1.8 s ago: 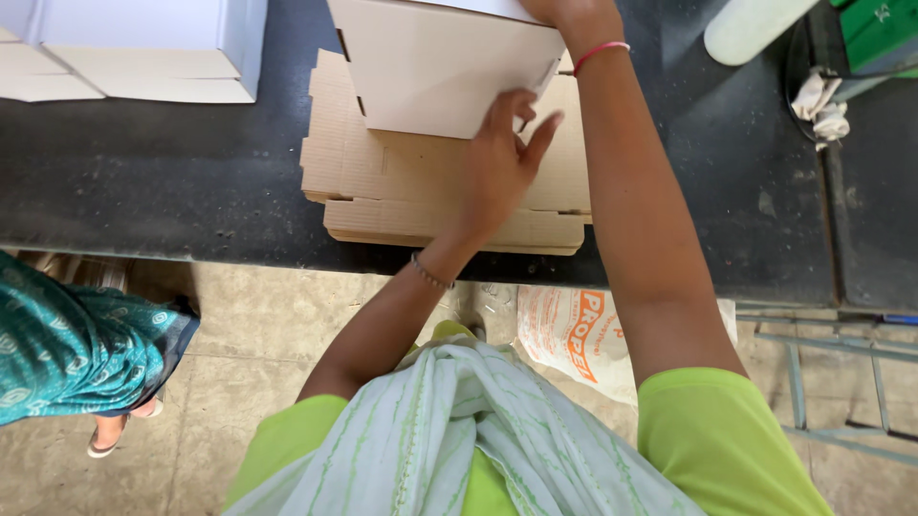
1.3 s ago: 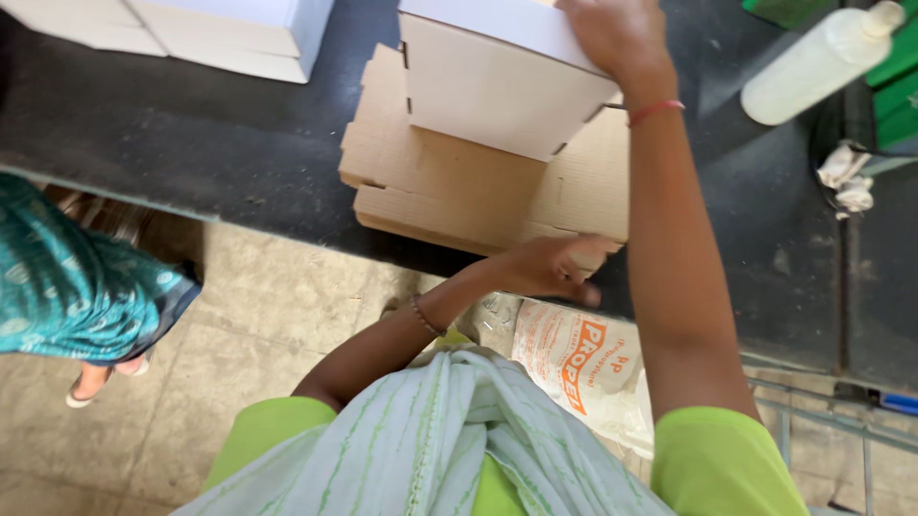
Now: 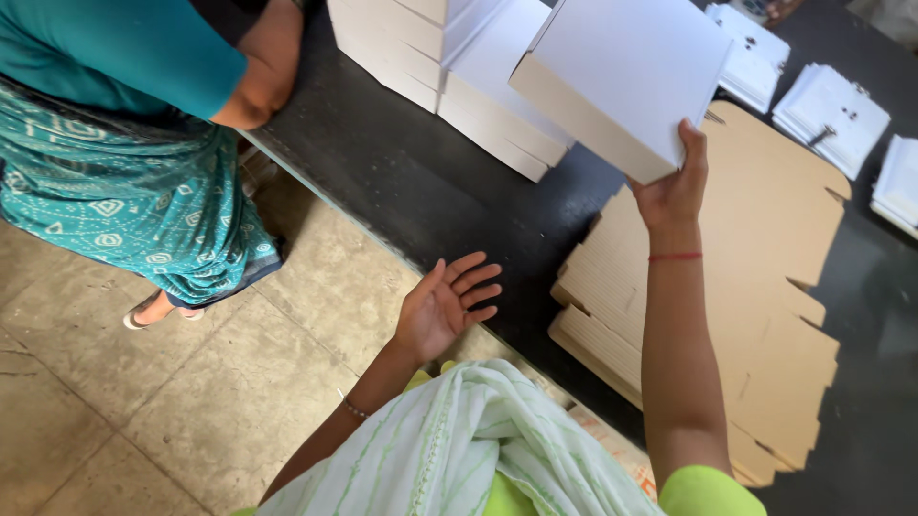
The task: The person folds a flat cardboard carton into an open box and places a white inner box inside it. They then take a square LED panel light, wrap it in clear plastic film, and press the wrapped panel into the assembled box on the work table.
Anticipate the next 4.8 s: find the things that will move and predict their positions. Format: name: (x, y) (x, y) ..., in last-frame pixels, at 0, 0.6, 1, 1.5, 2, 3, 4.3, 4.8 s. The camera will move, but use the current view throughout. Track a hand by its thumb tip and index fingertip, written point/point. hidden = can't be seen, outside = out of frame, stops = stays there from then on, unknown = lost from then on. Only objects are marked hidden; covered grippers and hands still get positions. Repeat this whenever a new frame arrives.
closed white cardboard box: (624, 75) (559, 70) (533, 73) (494, 67) (487, 51) stops
flat brown cardboard carton blank: (732, 280) (732, 280) (732, 280) (732, 280) (702, 298) (720, 315) (684, 281) (698, 272)
left hand: (438, 260)/(482, 255) (404, 225)/(438, 216) (427, 229)/(459, 223) (454, 254)/(484, 251) (498, 266)/(511, 262) (564, 288)/(548, 253) (578, 320)/(567, 280) (579, 317)/(572, 285)
right hand: (679, 126)/(659, 112) (602, 88)/(589, 92) (590, 83)/(590, 85) (560, 115)/(573, 115) (644, 286)/(682, 273) (750, 400)/(801, 407) (904, 236)/(878, 231) outside/(908, 201)

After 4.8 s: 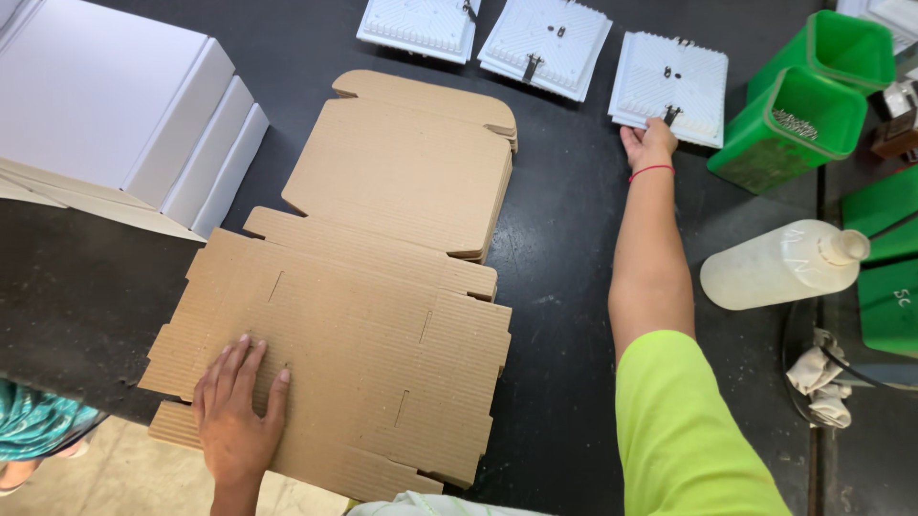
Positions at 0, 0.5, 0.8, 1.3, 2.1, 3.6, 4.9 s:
flat brown cardboard carton blank: (366, 287) (344, 302) stops
square white LED panel: (668, 86) (649, 123) (648, 120) (650, 105) (619, 347) (610, 388) (620, 400)
square white LED panel: hidden hidden hidden (649, 114) (613, 330) (730, 481) outside
left hand: (283, 375)/(260, 344) (277, 375)/(256, 347) (277, 372)/(256, 344) (274, 375)/(255, 349) (271, 370)/(252, 346) (281, 364)/(264, 339) (567, 398)/(554, 393)
right hand: (649, 98)/(646, 96) (639, 148)/(631, 140) (635, 144)/(635, 133) (639, 125)/(647, 116) (631, 392)/(627, 384) outside outside

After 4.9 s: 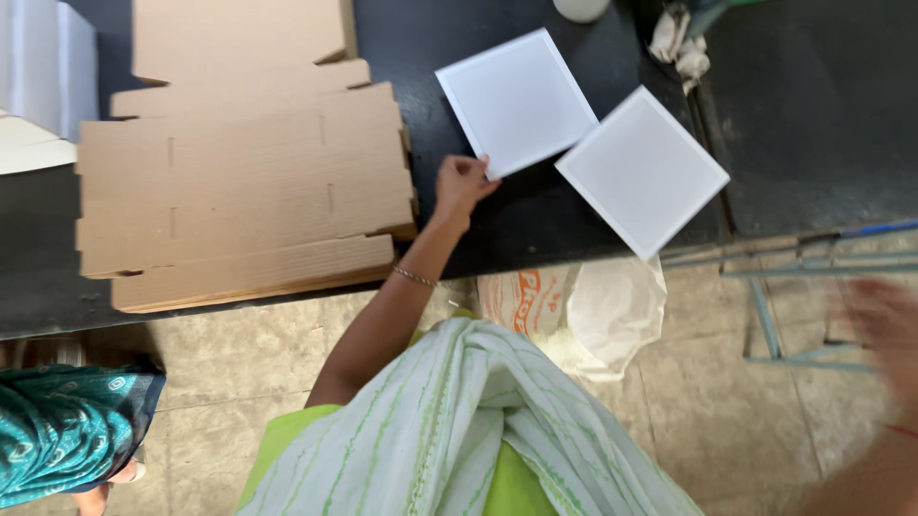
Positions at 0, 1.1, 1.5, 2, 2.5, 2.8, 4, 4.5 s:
square white LED panel: (516, 103) (501, 84) stops
white woven sack with orange print: (577, 312) (577, 312) (577, 312) (577, 312) (577, 312) (577, 312) (577, 312) (594, 303)
left hand: (488, 147)/(480, 155) (465, 213)/(457, 196) (475, 216)/(471, 200) (498, 206)/(492, 188) (338, 348)/(311, 269) (281, 436)/(246, 333) (572, 340)/(565, 321) (567, 338)/(572, 299)
right hand: (866, 309)/(849, 288) (664, 232)/(677, 210) (635, 291)/(622, 279) (554, 311)/(566, 295) (555, 264)/(523, 204) (441, 295)/(378, 230) (635, 337)/(649, 325) (633, 369)/(629, 340)

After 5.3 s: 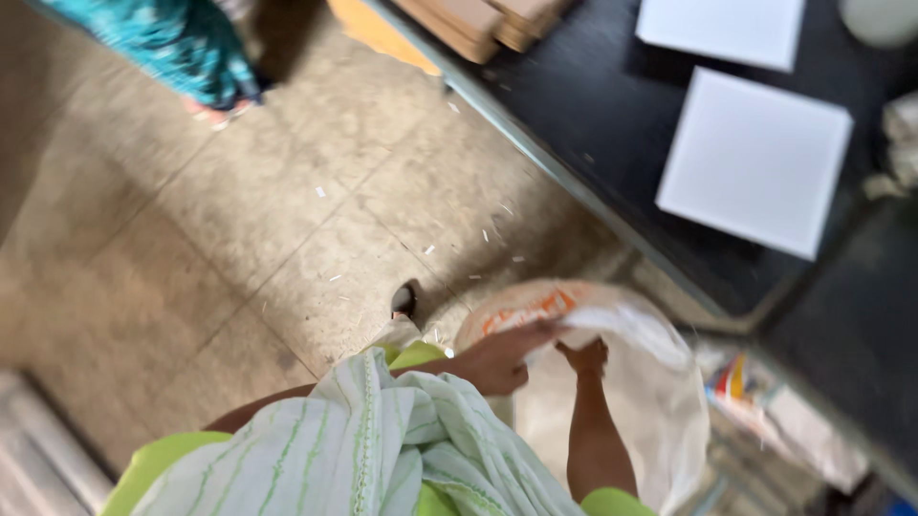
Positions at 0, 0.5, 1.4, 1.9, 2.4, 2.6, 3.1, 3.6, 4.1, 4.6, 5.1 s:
white woven sack with orange print: (588, 387) (562, 330) (586, 323) (577, 317) (578, 301) (564, 295) (577, 242) (577, 242) hidden hidden hidden
clear plastic bag: hidden hidden hidden (617, 346) (639, 347) (618, 350) (704, 363) (854, 441) (910, 173) outside outside
clear plastic bag: hidden hidden hidden hidden hidden hidden hidden hidden (681, 42) outside outside
left hand: (514, 370)/(568, 327) (528, 383)/(605, 339) (574, 295)/(616, 248) (564, 297)/(585, 237) (555, 296)/(580, 250) (536, 306)/(578, 269) (562, 266)/(598, 246) (631, 298)/(630, 325) (687, 37)/(705, 37) outside outside
right hand: (538, 336)/(596, 316) (567, 331)/(593, 320) (606, 326)/(611, 328) (606, 326)/(614, 324) (641, 381)/(647, 378) (629, 408)/(637, 401) (685, 434)/(693, 437) (831, 473)/(868, 457) (864, 267)/(886, 257) outside outside

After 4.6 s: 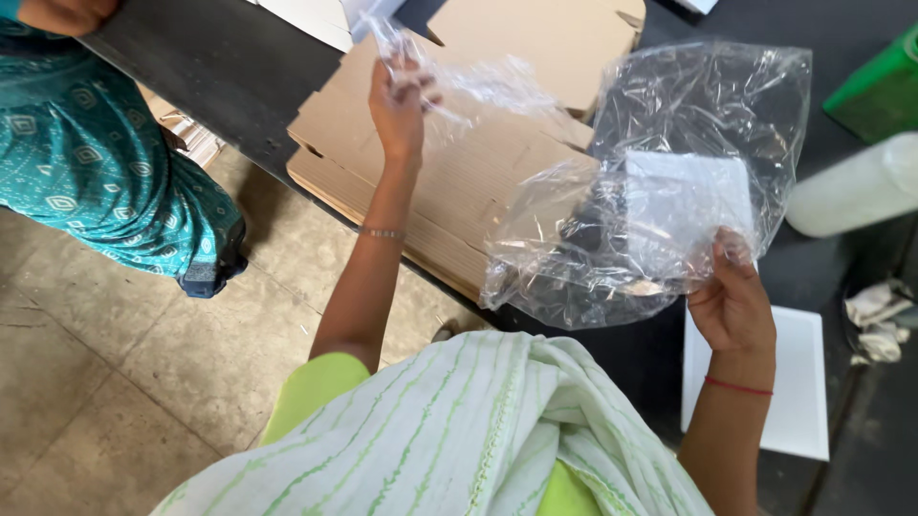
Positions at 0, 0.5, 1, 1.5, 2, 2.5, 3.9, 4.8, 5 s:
clear plastic bag: (688, 158) (662, 140) (646, 96) (704, 70) (637, 145) (583, 155) (528, 128) (489, 142) (482, 142)
clear plastic bag: (466, 86) outside outside stops
clear plastic bag: (567, 251) (548, 220) (519, 132) outside outside outside stops
left hand: (421, 76)/(410, 48) outside (486, 40)/(478, 15) outside (413, 11)/(402, 7) outside (439, 84)/(434, 69) (542, 185)/(554, 141) (550, 196)/(563, 151)
right hand: (720, 249)/(717, 230) (690, 227)/(690, 210) (651, 180)/(653, 168) (686, 177)/(659, 164) (672, 229)/(639, 218) (642, 222)/(607, 214) (639, 157)/(641, 157) (554, 192)/(547, 171) (519, 210)/(512, 170)

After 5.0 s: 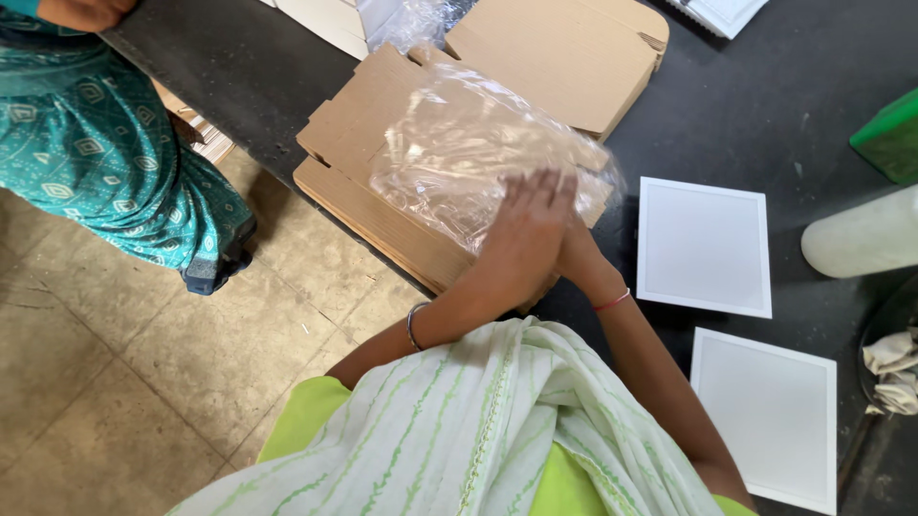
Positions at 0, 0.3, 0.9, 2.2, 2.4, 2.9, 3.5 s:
clear plastic bag: (488, 158) (555, 197) (543, 211) (450, 141) (464, 138) (456, 136) (458, 131)
left hand: (554, 219)/(570, 174) (578, 301)/(622, 254) (449, 159)/(448, 157) (493, 215)/(520, 178) (511, 210)/(530, 172) (500, 209)/(521, 173) (498, 201)/(518, 165)
right hand: (522, 229)/(518, 188) (494, 190)/(500, 143) (507, 160)/(545, 107) (635, 313)/(660, 261) (646, 317)/(663, 260) (718, 313)/(727, 256) (746, 301)/(740, 260)

